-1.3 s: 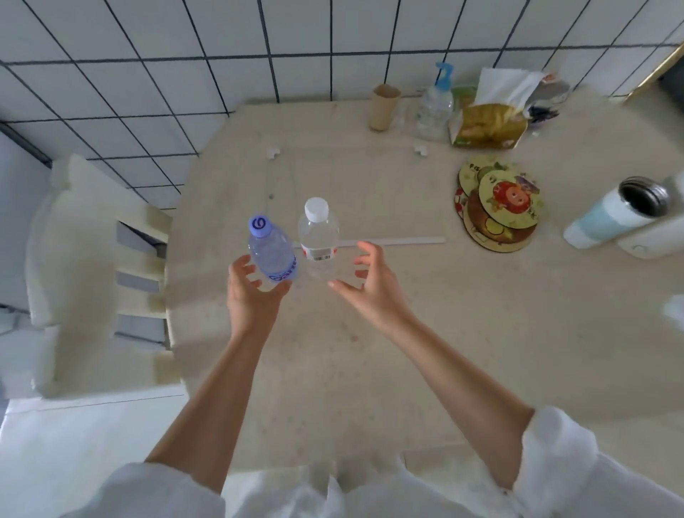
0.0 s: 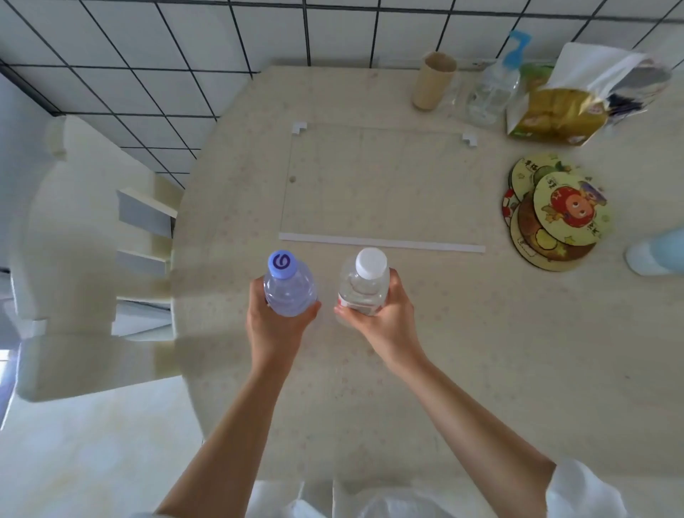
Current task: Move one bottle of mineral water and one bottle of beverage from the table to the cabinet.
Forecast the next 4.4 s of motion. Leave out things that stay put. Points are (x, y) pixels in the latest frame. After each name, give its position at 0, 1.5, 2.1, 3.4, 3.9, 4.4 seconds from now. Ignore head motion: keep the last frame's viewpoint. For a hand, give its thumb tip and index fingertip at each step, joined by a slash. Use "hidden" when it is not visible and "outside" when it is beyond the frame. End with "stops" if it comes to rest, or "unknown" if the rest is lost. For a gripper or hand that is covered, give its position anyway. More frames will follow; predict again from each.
water bottle with purple-blue cap: (289, 286) outside outside hidden hidden hidden
clear beverage bottle with white cap: (364, 283) outside hidden hidden hidden hidden
left hand: (317, 306)/(282, 288) outside outside unknown
right hand: (336, 308)/(364, 278) outside unknown

